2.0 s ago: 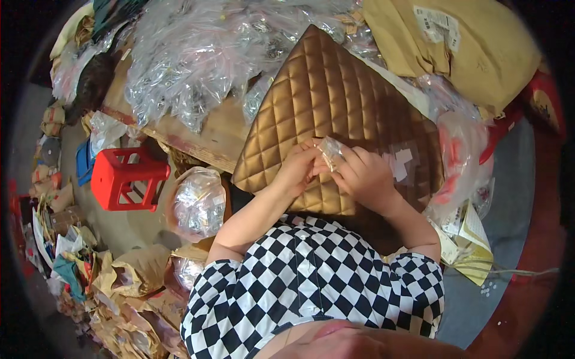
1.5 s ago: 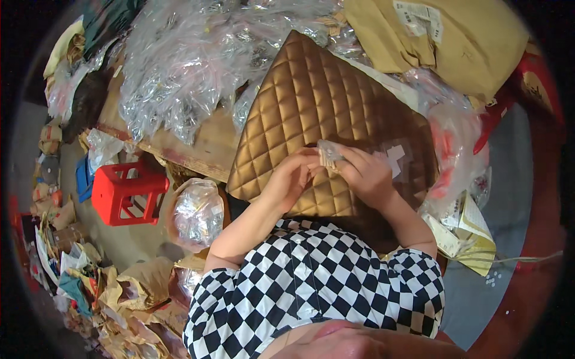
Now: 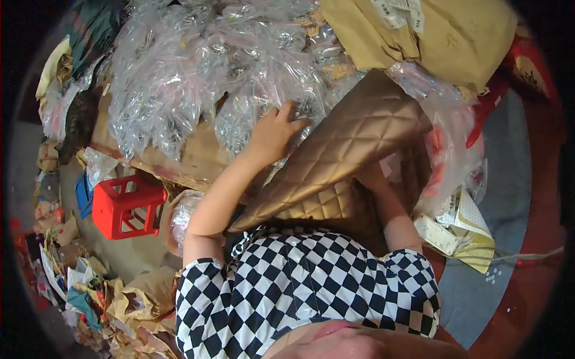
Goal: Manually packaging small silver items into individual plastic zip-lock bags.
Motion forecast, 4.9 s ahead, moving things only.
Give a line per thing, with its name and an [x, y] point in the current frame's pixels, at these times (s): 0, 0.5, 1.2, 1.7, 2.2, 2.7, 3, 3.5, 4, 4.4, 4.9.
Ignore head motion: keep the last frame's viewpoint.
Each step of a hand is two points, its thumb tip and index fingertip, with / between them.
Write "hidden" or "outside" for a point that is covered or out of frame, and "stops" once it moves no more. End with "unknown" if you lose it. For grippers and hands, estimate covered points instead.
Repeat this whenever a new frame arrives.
gold quilted mat: [340, 162] [317, 147] [314, 143] [317, 139] stops
small packet of wooden dowels: hidden [341, 156] [346, 154] [346, 154] [348, 157] [344, 157] [343, 157] [340, 155] [359, 138] [375, 138] hidden
zip bag of silver hardware: hidden hidden hidden hidden hidden hidden hidden hidden [299, 161] [299, 165] [303, 177]
left hand: [291, 142]/[307, 120] [299, 122]/[301, 115] [286, 95]/[287, 86] outside [197, 7]/[194, 7] [220, 23]/[217, 18] [221, 30]/[218, 18] [262, 14]/[266, 5] [287, 136]/[284, 132] [291, 161]/[291, 155] [292, 191]/[310, 186]
right hand: [341, 160]/[349, 147] [338, 165]/[347, 161] [340, 164]/[349, 158] [341, 165]/[350, 159] [341, 168]/[351, 160] [340, 168]/[351, 161] [339, 166]/[349, 161] [339, 164]/[348, 159] [353, 146]/[357, 137] [366, 147]/[378, 143] [323, 183]/[317, 174]

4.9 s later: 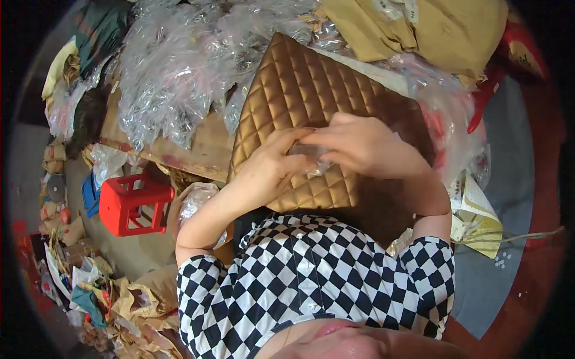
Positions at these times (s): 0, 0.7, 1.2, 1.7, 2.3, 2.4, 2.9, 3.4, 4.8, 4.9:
zip bag of silver hardware: [310, 160] [313, 157] [322, 163] [314, 166] stops
small packet of wooden dowels: hidden hidden hidden hidden hidden [333, 42] [294, 125] [286, 136] [319, 126] [298, 118]
left hand: [300, 170]/[317, 163] [300, 166]/[301, 148] [319, 152]/[319, 144] [291, 151]/[293, 148] [296, 134]/[284, 109] [299, 121]/[278, 93] [291, 126]/[299, 125] [288, 137]/[296, 130] [315, 132]/[314, 128] [305, 125]/[303, 122]
right hand: [329, 162]/[323, 153] [337, 146]/[337, 140] [341, 150]/[342, 144] [346, 154]/[347, 146] [339, 32]/[340, 31] [333, 42]/[331, 42] [391, 75]/[389, 70] [392, 70]/[393, 68] [382, 129]/[384, 118] [397, 135]/[404, 129]

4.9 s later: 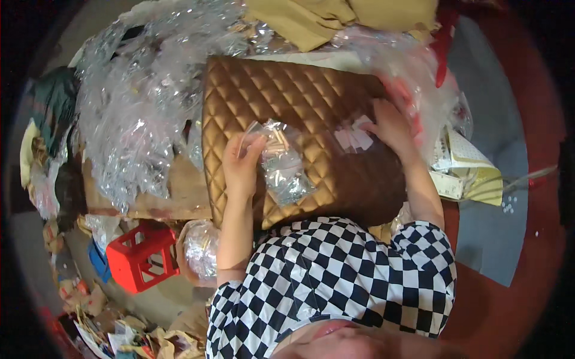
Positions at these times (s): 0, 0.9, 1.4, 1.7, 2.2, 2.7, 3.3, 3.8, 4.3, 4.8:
small packet of wooden dowels: [255, 136] hidden hidden hidden hidden [240, 138] hidden hidden hidden hidden
zip bag of silver hardware: hidden [308, 123] [349, 126] [344, 124] [249, 92] hidden hidden hidden hidden hidden
zip bag of silver hardware: hidden hidden hidden [243, 105] [258, 146] [267, 145] [263, 142] [266, 140] [263, 143] [269, 142]
left hand: [264, 141]/[261, 138] [238, 95]/[224, 88] [188, 26]/[184, 25] [213, 94]/[216, 86] [238, 144]/[241, 135] [250, 167]/[258, 158] [252, 164]/[252, 149] [263, 167]/[261, 146] [257, 152]/[248, 143] [255, 140]/[252, 134]
right hand: [363, 115]/[368, 105] [314, 121]/[306, 109] [355, 123]/[351, 115] [349, 120]/[349, 109] [268, 82]/[265, 71] [278, 140]/[252, 132] [285, 136]/[284, 130] [287, 132]/[282, 126] [285, 127]/[283, 119] [292, 130]/[291, 123]

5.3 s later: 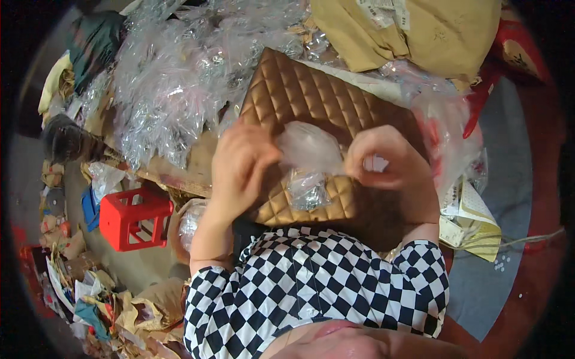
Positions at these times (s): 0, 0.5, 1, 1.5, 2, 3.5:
zip bag of silver hardware: [310, 151] [315, 179] stops
small packet of wooden dowels: hidden hidden hidden [296, 117] [285, 137] [327, 147]
left hand: [275, 154]/[271, 150] [296, 155]/[292, 149] [293, 149]/[292, 141] [294, 115]/[288, 98] [280, 140]/[283, 130] [322, 158]/[324, 150]
right hand: [353, 156]/[358, 150] [319, 52]/[315, 42] [310, 31]/[308, 25] [316, 109]/[317, 103] [414, 78]/[415, 77] [345, 155]/[346, 153]

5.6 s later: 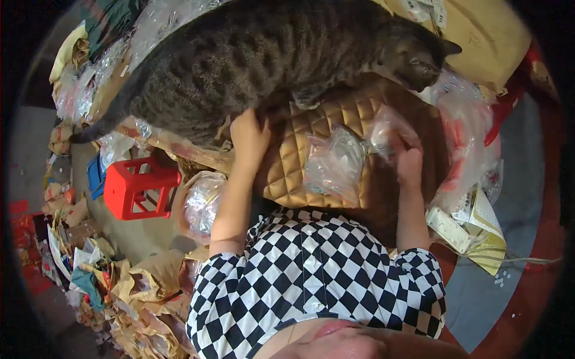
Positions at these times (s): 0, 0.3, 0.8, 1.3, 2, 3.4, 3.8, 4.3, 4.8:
small packet of wooden dowels: [388, 139] [392, 139] [387, 136] [378, 133] [418, 127] [362, 129] [357, 128] [356, 130] [363, 131]
zip bag of silver hardware: [388, 133] [387, 138] [382, 128] [375, 136] [412, 129] [345, 137] [338, 133] [340, 136] [346, 139]
left hand: [262, 112]/[259, 107] [239, 106]/[230, 96] [235, 103]/[233, 99] [317, 133]/[317, 123] [380, 119]/[398, 100] [440, 107]/[471, 71] [380, 57]/[417, 44] [336, 50]/outside [337, 56]/[356, 10]
right hand: [391, 134]/[392, 126] [389, 135]/[386, 124] [391, 138]/[380, 128] [384, 133]/[381, 117] [417, 130]/[422, 117] [354, 135]/[354, 117] [347, 136]/[344, 118] [347, 138]/[344, 121] [353, 138]/[350, 122]

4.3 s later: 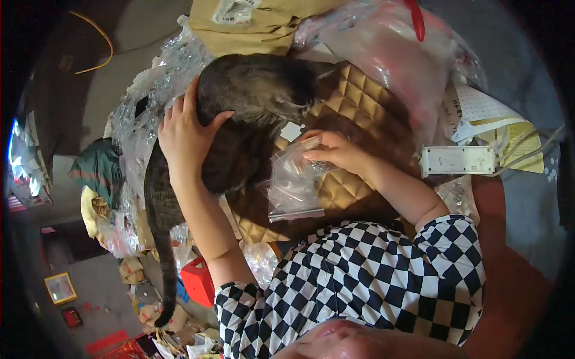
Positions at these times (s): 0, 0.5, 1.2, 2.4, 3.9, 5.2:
small packet of wooden dowels: [310, 144] [313, 141] [313, 140] [317, 134] hidden [309, 141]
zip bag of silver hardware: [301, 160] [305, 159] [304, 156] [309, 149] [346, 137] [305, 147]
left hand: [230, 113]/[198, 76] [228, 122]/[201, 86] [315, 88]/[322, 54] [240, 170]/[203, 138] [198, 166]/[195, 167] [250, 209]/[245, 206]
right hand: [306, 157]/[296, 145] [308, 154]/[299, 143] [309, 152]/[302, 140] [315, 148]/[307, 139] [349, 138]/[343, 127] [314, 144]/[303, 132]

